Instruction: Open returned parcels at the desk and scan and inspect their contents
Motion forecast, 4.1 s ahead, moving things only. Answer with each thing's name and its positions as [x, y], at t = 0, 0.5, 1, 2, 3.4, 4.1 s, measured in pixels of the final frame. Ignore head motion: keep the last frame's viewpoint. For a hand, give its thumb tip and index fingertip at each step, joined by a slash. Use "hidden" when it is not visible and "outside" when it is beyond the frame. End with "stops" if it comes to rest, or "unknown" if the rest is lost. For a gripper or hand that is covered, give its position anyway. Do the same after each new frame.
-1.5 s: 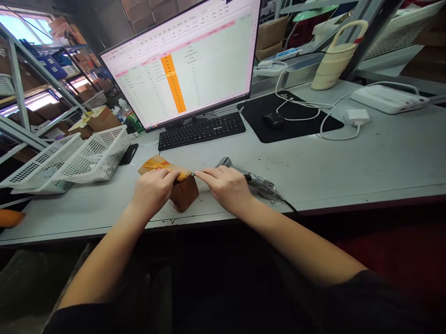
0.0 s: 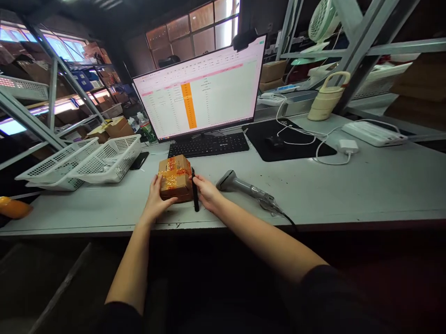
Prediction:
small cardboard box with orange tape: [176, 178] [178, 186] [189, 185] [191, 185] [189, 193] [194, 183]
long black craft knife: [195, 190] [190, 178] [210, 195] hidden [215, 189] hidden
left hand: [172, 193]/[158, 175] [178, 211]/[161, 191] [189, 198]/[192, 178] [189, 191]/[208, 176] [207, 193]/[209, 180] [195, 187]/[203, 179]
right hand: [191, 177]/[190, 180] [186, 176]/[183, 178] [217, 199]/[204, 194] [212, 196]/[202, 192] [224, 196]/[215, 188] [223, 199]/[211, 192]

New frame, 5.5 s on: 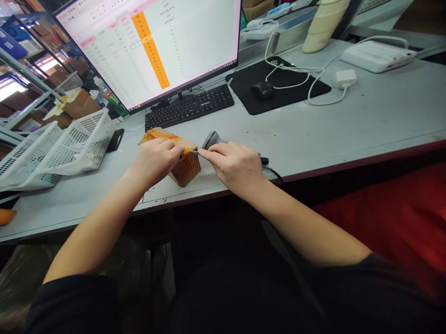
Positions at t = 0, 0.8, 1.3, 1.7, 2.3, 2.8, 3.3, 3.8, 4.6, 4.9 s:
small cardboard box with orange tape: [173, 156] [172, 155] [168, 159] [154, 169] [166, 178] [163, 181] [161, 179] [169, 182] [165, 178] [162, 180]
long black craft knife: [231, 155] [220, 161] [259, 150] [253, 134] [198, 183] [197, 167] [194, 164] [290, 108] [285, 128] [285, 128]
left hand: [177, 151]/[179, 152] [177, 153]/[185, 148] [167, 160]/[167, 148] [145, 177]/[154, 171] [150, 171]/[137, 156] [161, 203]/[157, 199] [166, 203]/[159, 200] [164, 205]/[159, 199] [156, 169]/[163, 162] [153, 162]/[164, 161]
right hand: [214, 155]/[199, 152] [200, 160]/[189, 157] [241, 141]/[231, 134] [239, 138]/[235, 136] [195, 170]/[196, 169] [166, 180]/[158, 178] [160, 184]/[163, 185] [238, 126]/[235, 130] [172, 185]/[164, 177] [173, 182]/[163, 177]

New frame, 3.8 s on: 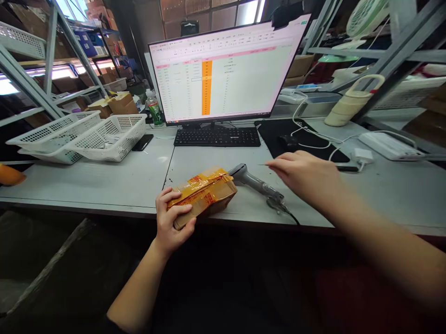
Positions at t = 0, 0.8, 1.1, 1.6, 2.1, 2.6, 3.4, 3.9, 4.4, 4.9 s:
small cardboard box with orange tape: [202, 196] [197, 191] [194, 192] [198, 191] [202, 194] [204, 197] [211, 196] [212, 196] [207, 193] [212, 199]
long black craft knife: [328, 168] [320, 183] [320, 183] [320, 183] [320, 183] [301, 172] [286, 174] [336, 184] [338, 194] [338, 194]
clear pouch with light blue trim: hidden hidden hidden hidden hidden hidden hidden [209, 183] [209, 194] [211, 192]
left hand: [192, 216]/[190, 209] [194, 180]/[197, 175] [192, 173]/[197, 174] [200, 177]/[210, 173] [201, 172]/[203, 172] [203, 180]/[213, 177] [200, 183]/[218, 180] [204, 175]/[207, 176] [201, 169]/[202, 169] [191, 168]/[198, 164]
right hand: [274, 167]/[268, 169] [205, 199]/[199, 190] [207, 197]/[199, 189] [211, 197]/[199, 193] [249, 179]/[240, 168] [285, 173]/[274, 168] [246, 184]/[242, 193] [313, 177]/[307, 170] [228, 202]/[223, 203] [225, 193]/[215, 172]

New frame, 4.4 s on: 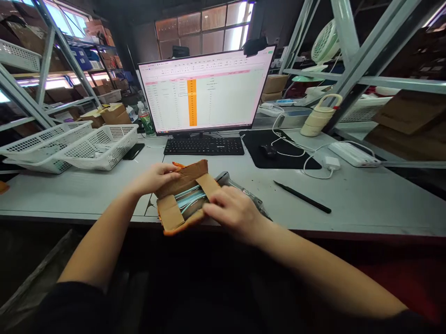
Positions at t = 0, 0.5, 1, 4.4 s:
small cardboard box with orange tape: [188, 199] [194, 204] [191, 206] [85, 179]
clear pouch with light blue trim: [190, 199] [191, 197] [189, 203] [176, 193]
beige adhesive bra cups: hidden hidden [193, 207] [178, 195]
left hand: [183, 176]/[185, 176] [173, 175]/[179, 171] [165, 244]/[150, 231] unknown
right hand: [206, 206]/[202, 208] [204, 198]/[196, 179] [227, 179]/[212, 174] [197, 202]/[189, 192]

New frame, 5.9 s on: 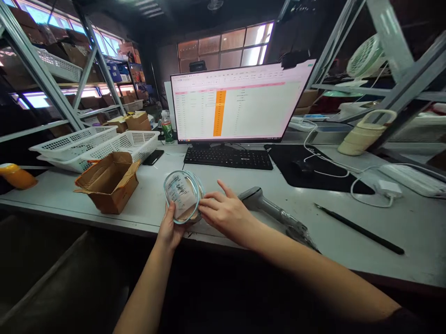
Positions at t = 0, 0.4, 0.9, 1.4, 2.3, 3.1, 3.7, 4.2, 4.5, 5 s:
clear pouch with light blue trim: [183, 197] [185, 197] [198, 207] [194, 212] [206, 210] [196, 203] hidden hidden hidden [189, 199]
white printed paper slip: [181, 194] [182, 192] [192, 203] [186, 209] [204, 208] [194, 167] [94, 98] [57, 131] hidden hidden
beige adhesive bra cups: [185, 203] [187, 204] [200, 213] [196, 214] [206, 214] [196, 203] hidden hidden hidden [188, 194]
left hand: [174, 200]/[178, 194] [176, 199]/[181, 194] [185, 209]/[188, 197] [180, 206]/[187, 202] [195, 211]/[184, 188] [188, 196]/[189, 186] [198, 200]/[198, 183] unknown
right hand: [202, 211]/[197, 213] [202, 208]/[198, 212] [211, 176]/[212, 180] [214, 186]/[210, 189] [216, 206]/[215, 205] [205, 163]/[209, 162] [100, 106]/[102, 106] [58, 130]/[56, 124] [85, 133]/[82, 129] [206, 191]/[203, 185]

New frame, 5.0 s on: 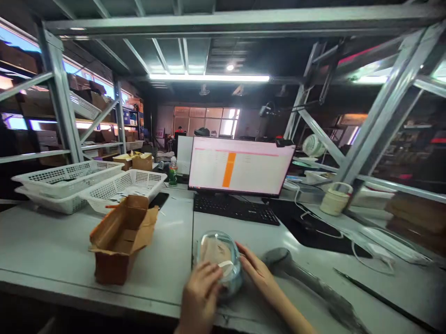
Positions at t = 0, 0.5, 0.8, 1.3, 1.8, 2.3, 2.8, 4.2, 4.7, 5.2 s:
clear pouch with light blue trim: [218, 263] [230, 288] [229, 280] [224, 273] [224, 270] [232, 280] [228, 284] [209, 242] stops
beige adhesive bra cups: [216, 255] [232, 285] [234, 285] [225, 272] [244, 271] [231, 277] [229, 283] [245, 278] [276, 304] [267, 301]
left hand: [217, 282]/[223, 269] [225, 294]/[208, 268] [222, 277]/[216, 268] [211, 266]/[207, 261] [204, 263]/[203, 258] [211, 266]/[206, 242] [213, 268]/[209, 254] [230, 293]/[210, 251] [270, 306]/[290, 312] [251, 294]/[275, 292]
right hand: [239, 254]/[229, 244] [247, 285]/[231, 275] [248, 290]/[232, 271] [236, 267]/[221, 263] [257, 262]/[248, 258] [239, 290]/[218, 264] [241, 285]/[230, 278] [260, 244]/[267, 254] [260, 234]/[264, 244] [254, 234]/[262, 245]

